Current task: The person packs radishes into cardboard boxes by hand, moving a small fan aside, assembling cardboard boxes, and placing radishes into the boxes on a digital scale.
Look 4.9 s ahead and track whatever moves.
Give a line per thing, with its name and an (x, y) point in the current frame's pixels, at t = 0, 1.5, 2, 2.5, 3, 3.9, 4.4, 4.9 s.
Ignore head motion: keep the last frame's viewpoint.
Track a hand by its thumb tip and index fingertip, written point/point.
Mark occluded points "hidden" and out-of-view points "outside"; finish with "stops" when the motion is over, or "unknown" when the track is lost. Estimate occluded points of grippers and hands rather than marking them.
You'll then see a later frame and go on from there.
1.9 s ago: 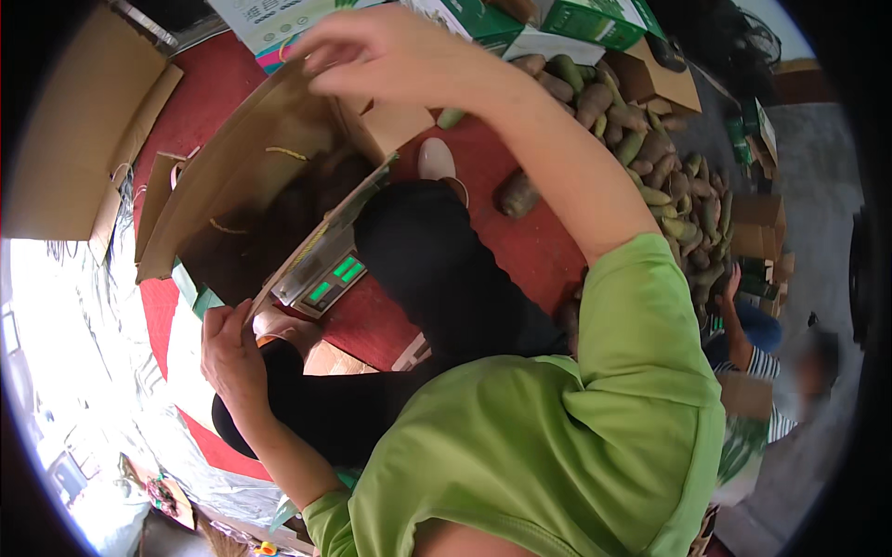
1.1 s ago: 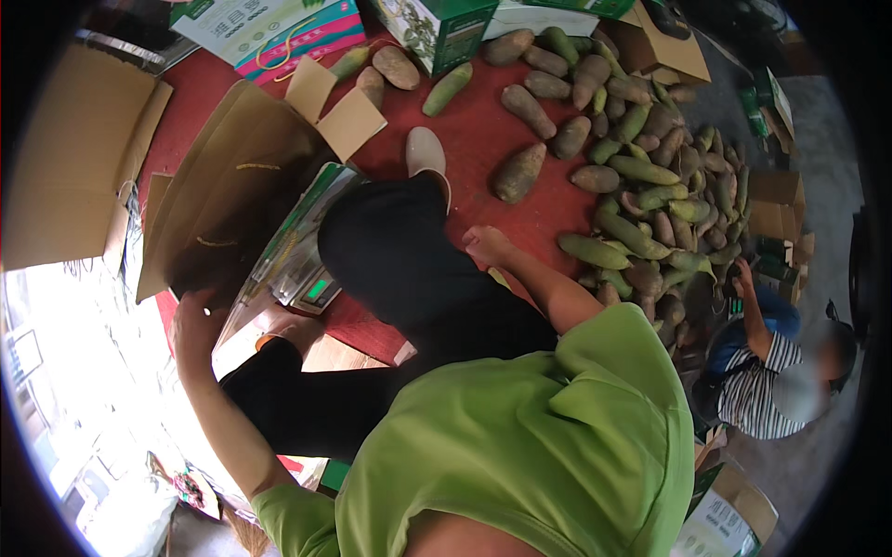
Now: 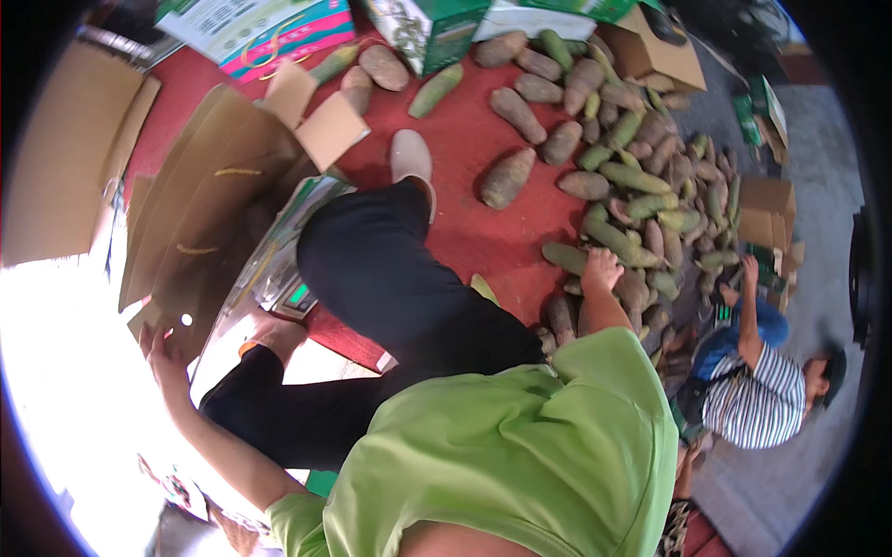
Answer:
green and white cardboard radish box with yellow handles: (237, 223) (218, 245) (232, 237) (231, 228) (226, 220) (222, 223) (231, 219) (235, 223)
green radish: (574, 260) (231, 236) (238, 227) stops
large brown radish: hidden hidden hidden (591, 317) (591, 317) (591, 317) (580, 300) (552, 285)
left hand: (172, 349)/(165, 325) (206, 338)/(172, 316) (198, 333)/(165, 312) (187, 324)/(161, 306) (181, 323)/(158, 305) (179, 324)/(157, 308) (184, 327)/(160, 311) (207, 339)/(167, 314)
right hand: (592, 266)/(596, 253) (221, 247)/(222, 213) (272, 119)/(266, 105) (497, 281)/(501, 279) (499, 294)/(505, 289) (592, 311)/(609, 301) (573, 314)/(599, 291) (555, 292)/(580, 273)

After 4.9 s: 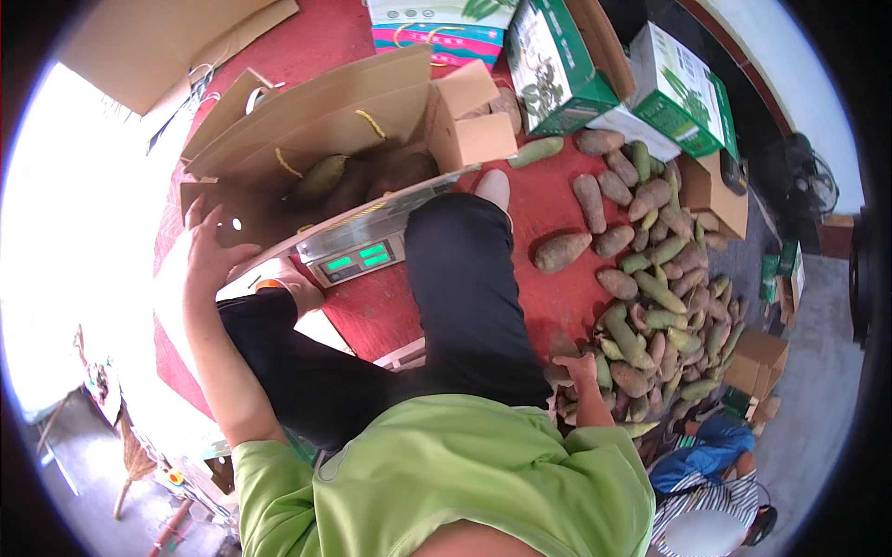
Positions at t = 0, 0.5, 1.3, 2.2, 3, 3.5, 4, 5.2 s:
green and white cardboard radish box with yellow handles: (334, 167) (327, 165) (331, 158) (320, 151) (318, 151) (311, 149) (310, 153) (337, 157)
large brown radish: (564, 351) (548, 126) (391, 152) stops
left hand: (248, 255)/(217, 210) (259, 254)/(222, 206) (255, 254)/(222, 206) (227, 233)/(210, 194) (218, 226)/(207, 191) (217, 225)/(205, 191) (223, 230)/(207, 196) (242, 254)/(217, 205)
right hand: (557, 361)/(582, 353) (552, 176)/(577, 113) (429, 104)/(429, 76) (487, 305)/(489, 296) (544, 339)/(546, 335) (509, 331)/(509, 327) (518, 335)/(522, 326) (527, 338)/(544, 333)

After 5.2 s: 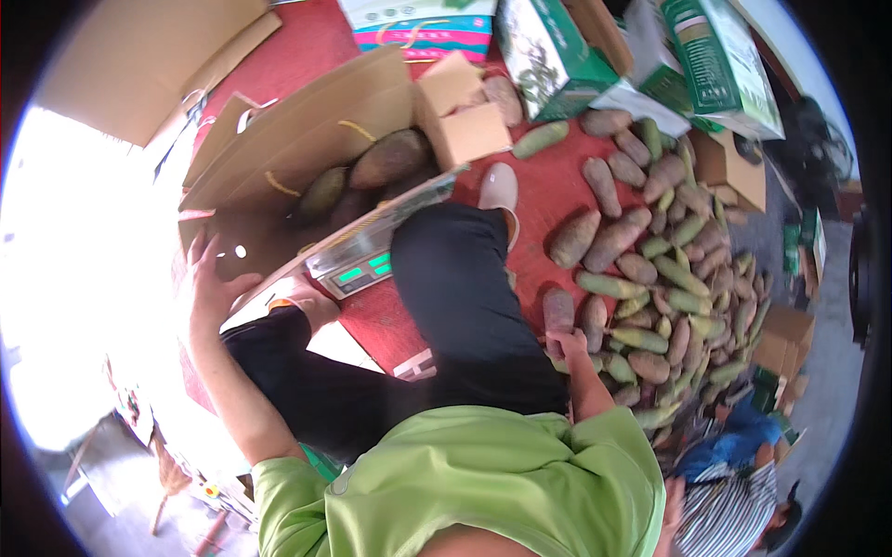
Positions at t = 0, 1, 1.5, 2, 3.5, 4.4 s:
green and white cardboard radish box with yellow handles: (328, 174) (319, 190) (319, 188) (318, 176) (313, 201) (325, 204)
large pinkish-brown radish: (559, 315) (313, 186) hidden hidden (295, 247) hidden
greenish-brown radish with a pink tip: hidden hidden hidden hidden (561, 128) (335, 213)
left hand: (246, 282)/(216, 238) (264, 279)/(215, 231) (244, 277)/(209, 230) (240, 272)/(209, 226) (267, 281)/(216, 231) (257, 262)/(211, 224)
right hand: (547, 332)/(564, 324) (340, 204)/(341, 158) (453, 137)/(445, 96) (533, 287)/(536, 274) (552, 170)/(569, 117) (504, 137)/(501, 115)

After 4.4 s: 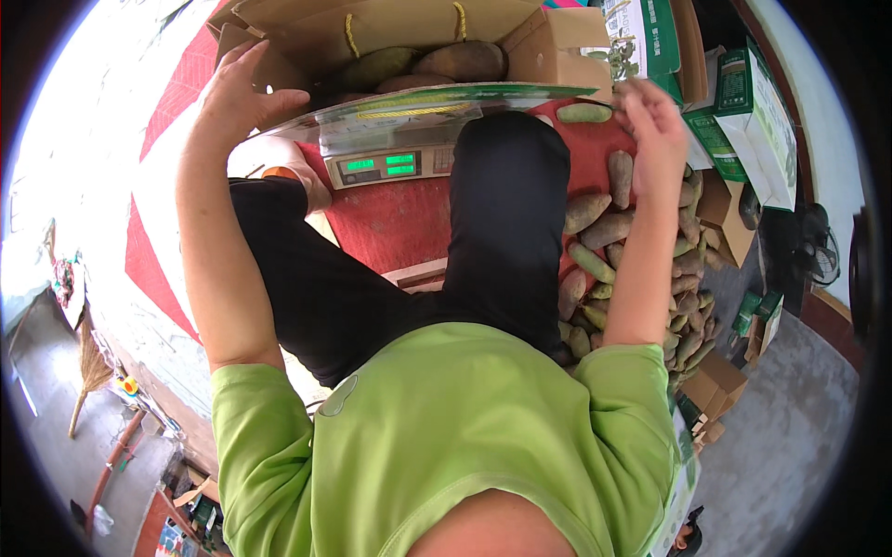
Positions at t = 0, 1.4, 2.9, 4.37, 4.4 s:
green and white cardboard radish box with yellow handles: (411, 70) (411, 65) (413, 54) (237, 63) (209, 74)
left hand: (301, 101)/(260, 43) (261, 84)/(246, 48) (263, 88)/(245, 39) (190, 173)/(183, 171) (174, 188)/(166, 187)
right hand: (625, 98)/(624, 80) (575, 264)/(581, 264) (594, 202)/(594, 197) outside outside

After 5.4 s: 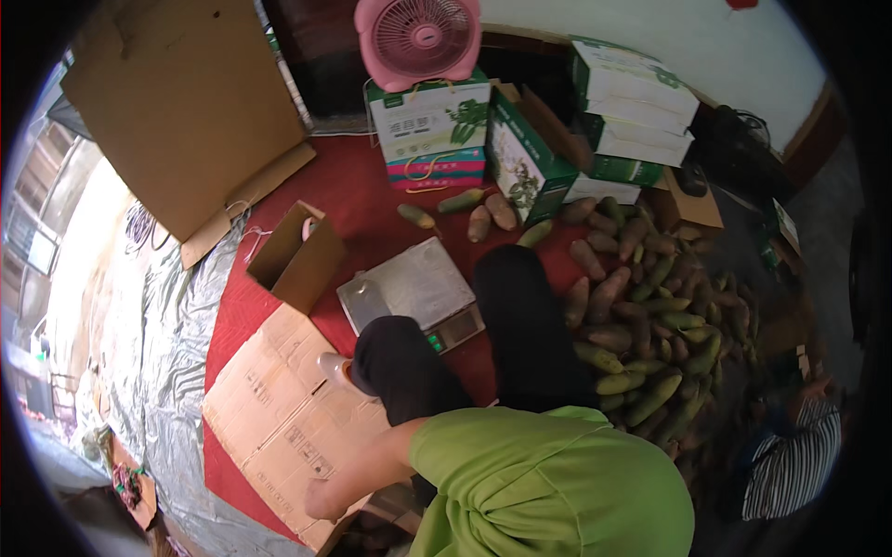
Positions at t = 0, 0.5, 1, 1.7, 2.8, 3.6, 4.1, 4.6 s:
green and white cardboard radish box with yellow handles: (369, 532) (392, 516) hidden hidden hidden hidden hidden hidden
green and white cardboard radish box with yellow handles: (634, 84) (634, 84) (634, 84) (629, 77) (632, 84) (624, 97) (635, 97) (620, 61)
left hand: outside (288, 466)/(291, 456) (623, 297)/(650, 312) (481, 228)/(492, 203) (471, 274)/(475, 246) (469, 285)/(472, 257) (471, 288)/(475, 260) (449, 302)/(452, 276)
right hand: (334, 518)/(326, 502) (309, 305)/(310, 300) (562, 177)/(564, 167) (592, 102)/(587, 81) (630, 113)/(628, 97) (572, 107)/(584, 96) (575, 97)/(588, 93) (669, 41)/(666, 45)

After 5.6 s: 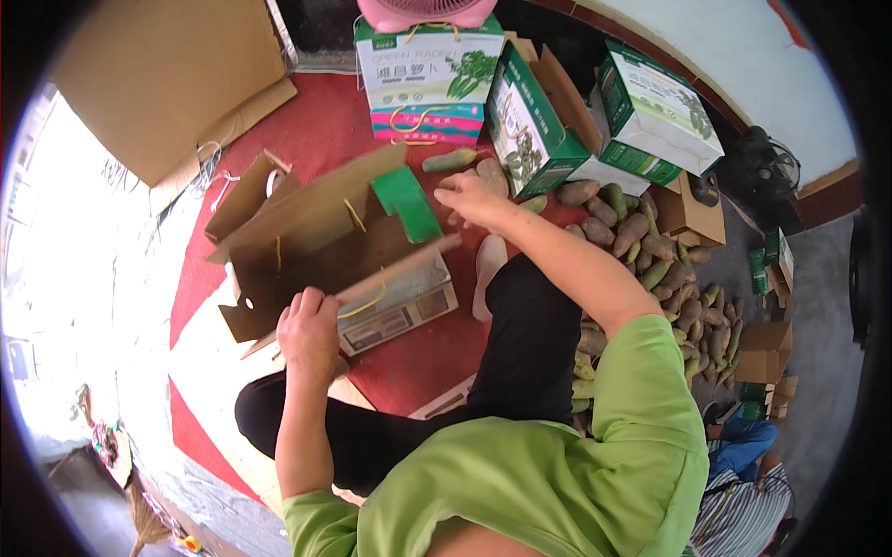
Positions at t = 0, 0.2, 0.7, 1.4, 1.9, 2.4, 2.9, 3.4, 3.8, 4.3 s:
green and white cardboard radish box with yellow handles: (341, 258) (335, 256) (340, 255) (353, 250) (374, 243) (364, 241) (359, 237) (362, 236) (358, 239) (361, 243)
plump purplish-brown radish: hidden hidden hidden hidden (552, 319) (552, 319) (552, 319) (548, 310) (544, 303) (353, 219)
left hand: (328, 309)/(326, 308) (323, 309)/(324, 309) (342, 309)/(344, 304) (295, 327)/(267, 271) (291, 309)/(290, 294) (284, 312)/(283, 295) (287, 317)/(289, 301) (295, 317)/(299, 302) stops
right hand: (433, 193)/(438, 195) (425, 203)/(436, 184) (413, 231)/(409, 215) (476, 196)/(465, 182) (490, 190)/(479, 168) (543, 304)/(543, 291) (527, 337)/(519, 326) (533, 362)/(537, 352) (569, 310)/(574, 311) (435, 219)/(446, 188)

